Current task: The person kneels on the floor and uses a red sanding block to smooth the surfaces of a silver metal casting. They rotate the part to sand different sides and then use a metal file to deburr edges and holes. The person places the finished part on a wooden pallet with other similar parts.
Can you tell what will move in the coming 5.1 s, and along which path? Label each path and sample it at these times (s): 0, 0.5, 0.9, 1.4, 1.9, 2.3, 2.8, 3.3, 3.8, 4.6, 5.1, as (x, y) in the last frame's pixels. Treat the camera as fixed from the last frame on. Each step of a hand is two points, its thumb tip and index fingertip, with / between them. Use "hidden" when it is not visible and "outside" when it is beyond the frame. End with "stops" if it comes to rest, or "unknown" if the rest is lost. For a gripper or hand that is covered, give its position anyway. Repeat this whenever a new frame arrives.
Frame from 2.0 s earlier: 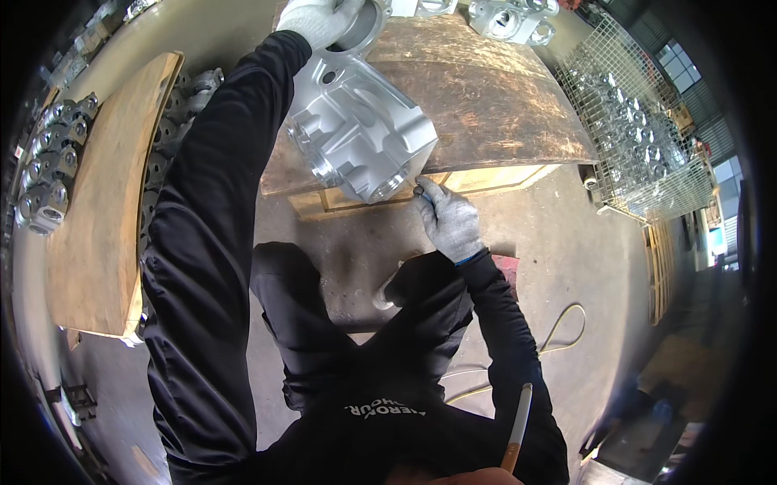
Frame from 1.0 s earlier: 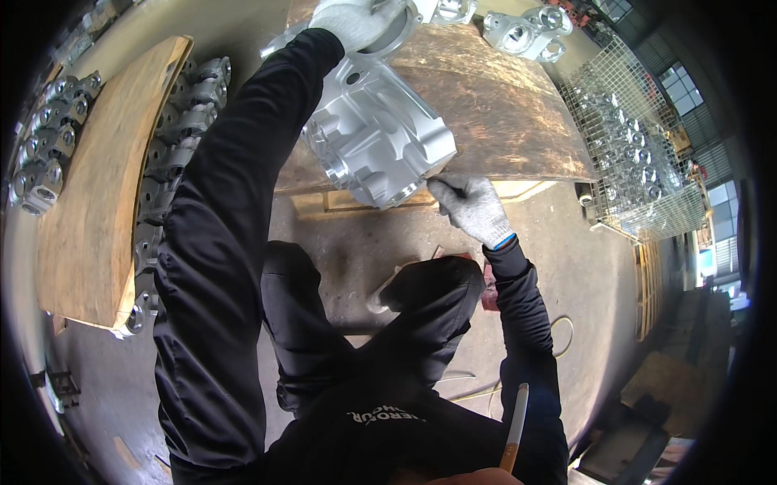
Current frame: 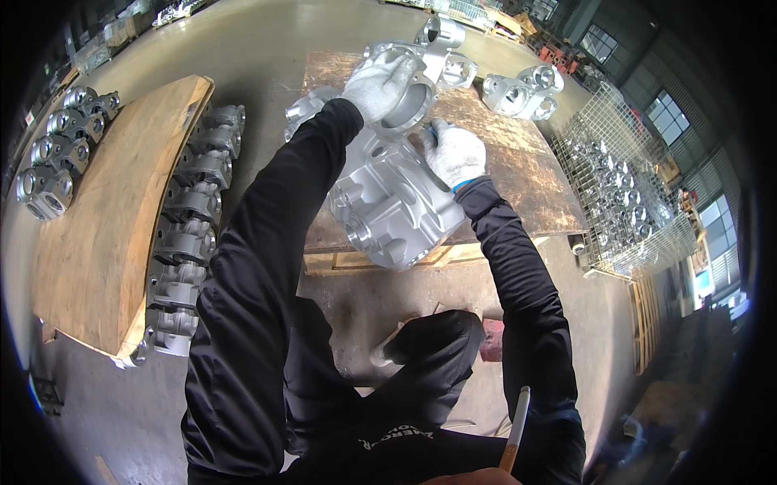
silver metal casting: (386, 182) (381, 183) (384, 181) (384, 179) (381, 179) (363, 183) (363, 186) (365, 187) (361, 165) (382, 183) (382, 195)
small metal deburring tool: (429, 133) (423, 111) (418, 90) (421, 138) (444, 177) (410, 166) (413, 178) (427, 251) (411, 243) (386, 276) (371, 281)
left hand: (411, 68)/(410, 64) (403, 68)/(410, 45) (403, 73)/(410, 57) (416, 73)/(407, 62) (416, 86)/(411, 68) (402, 88)/(400, 67) (401, 87)/(398, 66) (398, 84)/(401, 55) (417, 204)/(400, 203) (420, 222)/(406, 226) (394, 256)/(391, 258)
right hand: (423, 132)/(433, 131) (384, 145)/(396, 146) (415, 92)/(421, 101) (421, 137)/(426, 140) (443, 179)/(438, 183) (406, 170)/(406, 151) (411, 187)/(405, 165) (430, 257)/(431, 242) (416, 246)/(416, 233) (383, 275)/(390, 272) (343, 259)/(347, 251)

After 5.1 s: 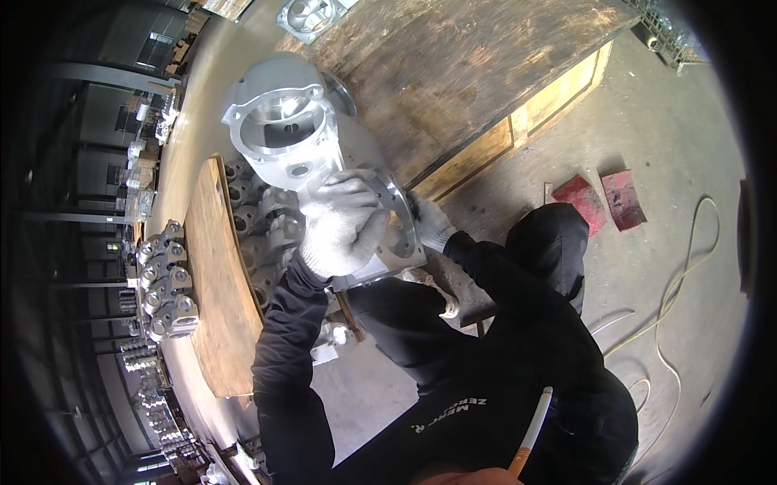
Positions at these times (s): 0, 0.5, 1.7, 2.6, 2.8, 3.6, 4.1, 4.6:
silver metal casting: (318, 176) (318, 177) (348, 107) (351, 112) (350, 113) (353, 106) (354, 106) (362, 116)
small metal deburring tool: (435, 218) (424, 231) (493, 169) (481, 155) (481, 155) (475, 200) (615, 193) hidden
left hand: (378, 218)/(375, 223) (381, 211)/(373, 215) (430, 52)/(415, 80) (431, 55)/(411, 87) (436, 57)/(412, 83) (433, 55)/(418, 80) (468, 130)/(449, 84) (451, 263)/(439, 241)
right hand: (397, 212)/(400, 201) (410, 237)/(416, 227) (473, 161)/(474, 164) (474, 159)/(477, 149) (475, 158)/(478, 150) (465, 202)/(473, 193) (599, 195)/(614, 175) (564, 305)/(579, 297)

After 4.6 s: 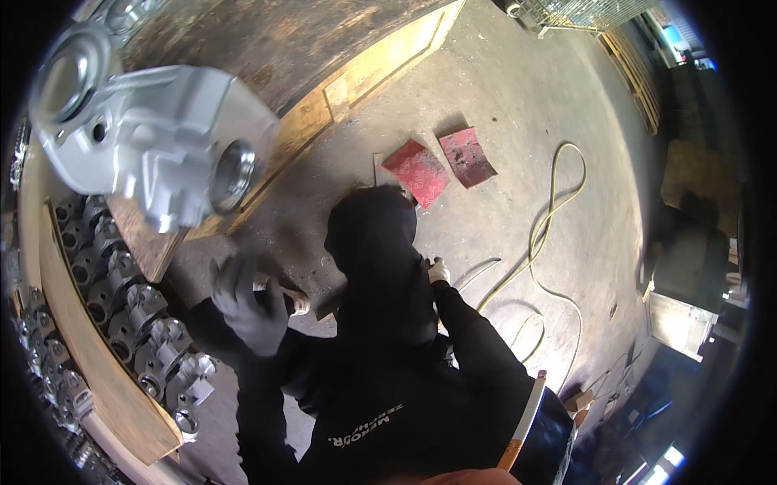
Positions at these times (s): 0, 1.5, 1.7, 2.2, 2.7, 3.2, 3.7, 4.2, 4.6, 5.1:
silver metal casting: (140, 133) (140, 133) (140, 133) (140, 133) (157, 110) (141, 119) (140, 119) (131, 141) (139, 134) (138, 135)
red sandpaper piece: (415, 172) (276, 263) (260, 267) (350, 160) (277, 161) (273, 163) (264, 190) (348, 80) (202, 40) (342, 83)
left hand: (269, 277)/(248, 258) (280, 275)/(258, 251) (255, 282)/(241, 257) (250, 237)/(212, 215) (248, 57)/(242, 55) (238, 68)/(229, 63) (244, 64)/(237, 60) (129, 49)/(119, 25) unknown
right hand: (421, 270)/(436, 258) (289, 297)/(279, 260) (278, 283)/(262, 225) (332, 194)/(347, 138) (311, 178)/(263, 161) (293, 218)/(258, 189) (304, 203)/(240, 191) (349, 123)/(318, 47) (203, 43)/(182, 37) (334, 114)/(315, 68)

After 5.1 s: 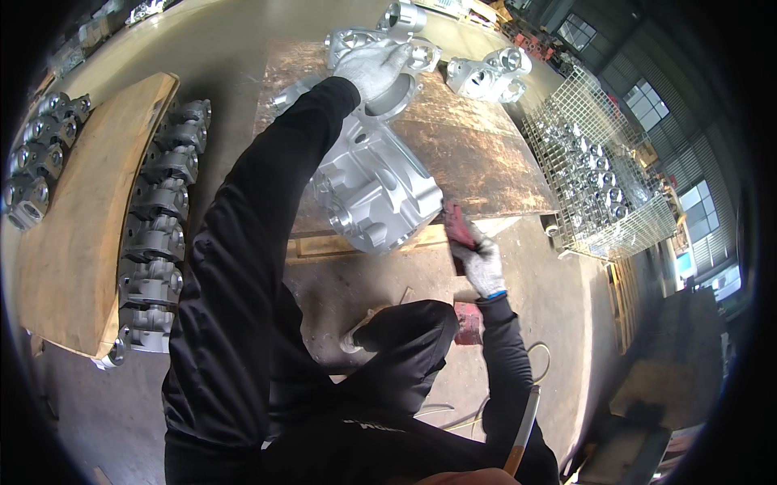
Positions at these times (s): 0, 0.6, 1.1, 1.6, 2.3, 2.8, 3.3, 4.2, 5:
red sandpaper piece: (458, 233) (389, 125) (391, 116) (378, 118) (385, 101) (403, 138) (440, 214) (321, 209) (282, 218)
left hand: (407, 47)/(403, 51) (397, 55)/(395, 48) (392, 53)/(392, 47) (395, 54)/(393, 51) (392, 54)/(391, 48) (408, 56)/(401, 57) (410, 56)/(375, 38) (362, 108)/(353, 75) (287, 145)/(287, 131)
right hand: (450, 245)/(455, 217) (387, 129)/(381, 116) (391, 109)/(383, 99) (394, 123)/(391, 112) (396, 111)/(392, 97) (426, 146)/(405, 134) (436, 221)/(430, 200) (323, 239)/(316, 211) (283, 228)/(279, 212)

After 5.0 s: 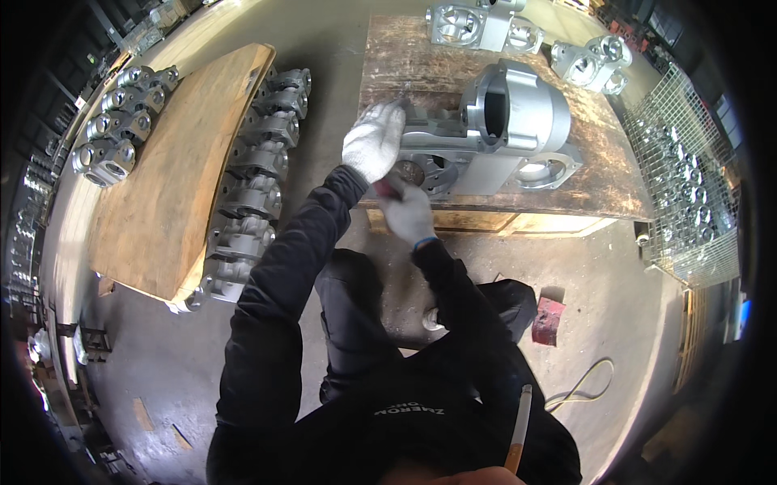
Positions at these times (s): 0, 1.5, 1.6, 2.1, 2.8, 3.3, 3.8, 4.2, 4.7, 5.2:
silver metal casting: (483, 139) (474, 145) (473, 147) (475, 147) (487, 144) (490, 140) (473, 145) (470, 146) (467, 135) (467, 135)
red sandpaper piece: (387, 188) (444, 176) (432, 181) (431, 180) (543, 206) (524, 187) (500, 189) (528, 207) (522, 210) (520, 196)
left hand: (397, 116)/(396, 102) (436, 188)/(435, 174) (432, 177)/(430, 161) (417, 202)/(418, 184) (536, 221)/(541, 191) (557, 156)/(546, 142) (527, 152)/(518, 137) (532, 150)/(523, 137) (524, 218)/(515, 197) (520, 184)/(521, 180)
right hand: (387, 198)/(385, 181) (554, 78)/(553, 77) (554, 78)/(551, 76) (551, 123)/(574, 105) (536, 218)/(543, 201) (527, 199)/(532, 188) (501, 200)/(505, 182) (538, 198)/(527, 175) (529, 209)/(521, 195) (587, 157)/(601, 147)

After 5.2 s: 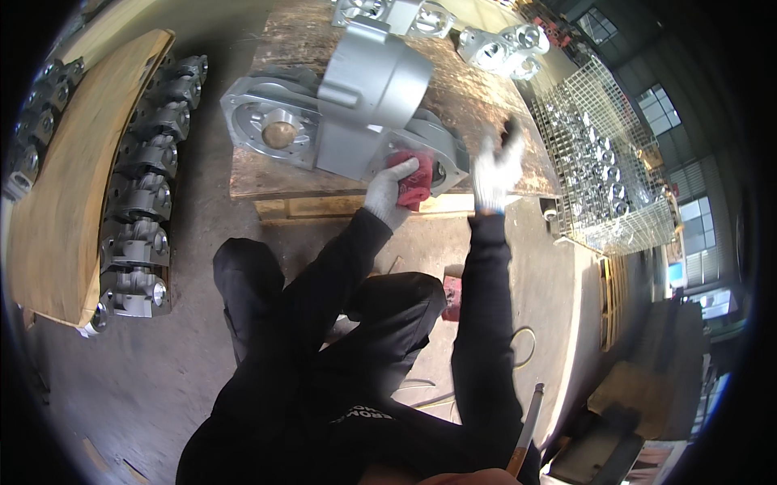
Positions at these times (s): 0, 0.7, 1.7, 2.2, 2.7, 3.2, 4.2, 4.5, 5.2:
silver metal casting: (352, 115) (349, 123) (350, 116) (359, 119) (337, 122) (341, 120) (351, 116) (344, 118) (342, 124)
red sandpaper piece: (412, 177) (430, 182) (422, 228) (457, 200) (391, 213) (369, 229) (413, 228) (365, 91) (348, 80)
left hand: (411, 165)/(412, 160) (420, 189)/(421, 179) (429, 230)/(420, 209) (387, 62)/(347, 17) outside (332, 2)/(327, 0) (347, 2)/(344, 1) (352, 1)/outside (354, 5)/outside
right hand: (486, 135)/(504, 125) (446, 125)/(455, 117) (444, 232)/(419, 212) (459, 196)/(461, 184) (398, 238)/(394, 215) (365, 239)/(369, 216) (398, 246)/(412, 215) (391, 142)/(372, 97) (362, 115)/(344, 86)

